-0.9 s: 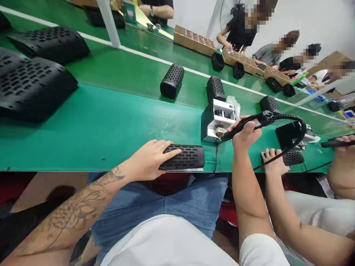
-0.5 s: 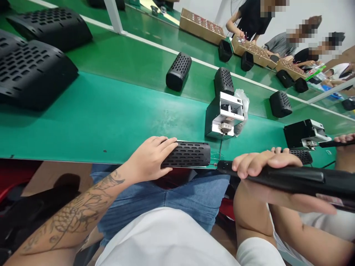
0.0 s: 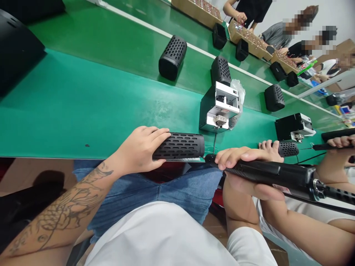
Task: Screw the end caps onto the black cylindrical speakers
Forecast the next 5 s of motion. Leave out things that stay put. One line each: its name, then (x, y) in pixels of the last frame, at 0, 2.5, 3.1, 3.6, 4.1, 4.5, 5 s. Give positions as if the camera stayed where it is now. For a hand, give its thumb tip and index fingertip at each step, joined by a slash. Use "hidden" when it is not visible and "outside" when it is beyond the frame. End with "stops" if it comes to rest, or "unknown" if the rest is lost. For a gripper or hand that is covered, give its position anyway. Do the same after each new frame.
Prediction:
black electric screwdriver: (263, 173) (216, 153) (216, 150) (253, 108) (261, 112) (263, 115) (241, 133)
left hand: (163, 156)/(171, 138) (159, 160)/(154, 125) (159, 161)/(152, 125) (161, 161)/(153, 128) (161, 161)/(153, 128) (157, 157)/(150, 132) (150, 161)/(141, 149)
right hand: (301, 222)/(245, 157) (246, 183)/(194, 149) (228, 188)/(190, 155) (266, 97)/(249, 101) (283, 104)/(257, 103) (290, 113)/(264, 107) (250, 125)/(241, 126)

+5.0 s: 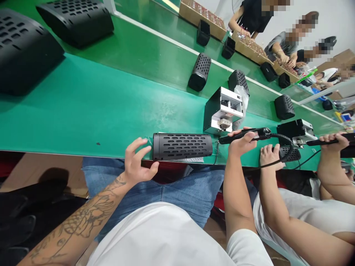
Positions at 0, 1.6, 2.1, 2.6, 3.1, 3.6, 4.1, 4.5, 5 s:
black electric screwdriver: (245, 136) hidden hidden (180, 157) (266, 112) (265, 123) (262, 157) (254, 159) (258, 153)
left hand: (157, 160)/(150, 149) (164, 167)/(157, 133) (166, 164)/(163, 134) (167, 161)/(162, 134) (177, 193)/(196, 186) (183, 158)/(192, 133) (181, 156)/(187, 133) (181, 156)/(186, 133) (182, 157)/(184, 130)

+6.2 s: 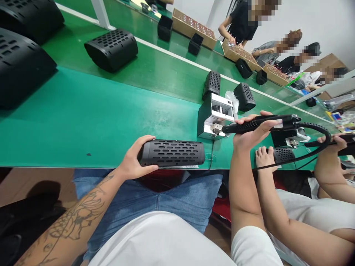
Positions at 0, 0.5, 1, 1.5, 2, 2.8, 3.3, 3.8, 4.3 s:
black electric screwdriver: (260, 124) (255, 126) (256, 127) (254, 126) (254, 123) (266, 165) (209, 163) (208, 162) (245, 118)
left hand: (158, 165)/(153, 138) (159, 168)/(153, 138) (135, 148)/(135, 146) (137, 150)/(136, 153) (141, 157)/(139, 148) (161, 169)/(156, 142) stops
right hand: (282, 121)/(261, 114) (273, 121)/(252, 116) (274, 122)/(253, 118) (272, 121)/(252, 118) (273, 117)/(252, 115) (303, 178)/(241, 147) (221, 192)/(192, 163) (224, 187)/(188, 162) (261, 107)/(243, 111)

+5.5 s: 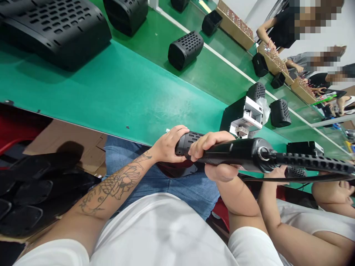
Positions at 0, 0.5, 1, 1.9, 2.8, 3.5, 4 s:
black electric screwdriver: hidden hidden (304, 169) (287, 127) (320, 179) (299, 171) (285, 169)
black perforated cylindrical speaker: (200, 146) (202, 146) (195, 144) (224, 67) (241, 81) stops
black perforated cylindrical speaker: (186, 50) (186, 50) (186, 50) (186, 50) (197, 73) (212, 146) (210, 145)
left hand: (186, 156)/(189, 131) (186, 157)/(186, 132) (182, 161)/(179, 133) (224, 77)/(213, 64) (179, 90)/(173, 65) (178, 149)/(197, 139) (179, 152)/(192, 131)

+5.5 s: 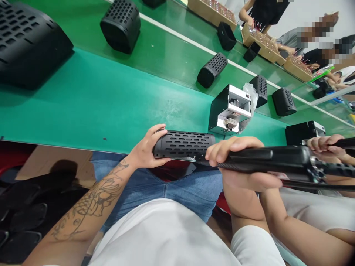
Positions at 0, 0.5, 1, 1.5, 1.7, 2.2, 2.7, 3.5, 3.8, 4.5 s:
black electric screwdriver: (261, 160) (233, 156) (245, 144) (269, 117) (277, 125) (199, 141) (189, 148) (268, 114) (271, 119) (272, 155)
black perforated cylindrical speaker: (184, 146) (183, 145) (183, 144) (184, 145) (184, 145) (180, 144) (181, 146) (186, 153) (186, 144) (186, 141)
left hand: (169, 158)/(168, 131) (169, 157)/(168, 132) (169, 157)/(168, 132) (169, 156)/(168, 132) (170, 157)/(168, 132) (172, 159)/(169, 133) (170, 156)/(170, 135) (182, 184)/(200, 181) (193, 159)/(200, 136) (180, 154)/(187, 129)
right hand: (291, 196)/(234, 156) (256, 191)/(207, 154) (260, 166)/(221, 143) (290, 106)/(264, 110) (317, 117)/(269, 116) (185, 171)/(172, 137) (169, 192)/(162, 158) (293, 105)/(266, 107) (296, 108)/(266, 111) (298, 169)/(251, 146)

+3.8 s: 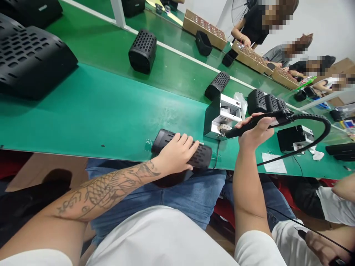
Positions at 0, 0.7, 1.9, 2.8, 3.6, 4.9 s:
black electric screwdriver: (258, 124) (257, 156) (267, 118) (232, 154) (221, 155) hidden
left hand: (189, 164)/(196, 141) (177, 159)/(183, 135) (179, 160)/(184, 138) (166, 163)/(165, 136) stops
right hand: (277, 114)/(253, 117) (277, 167)/(239, 148) (286, 111)/(262, 111) (239, 176)/(209, 152) (229, 177)/(200, 156) unknown

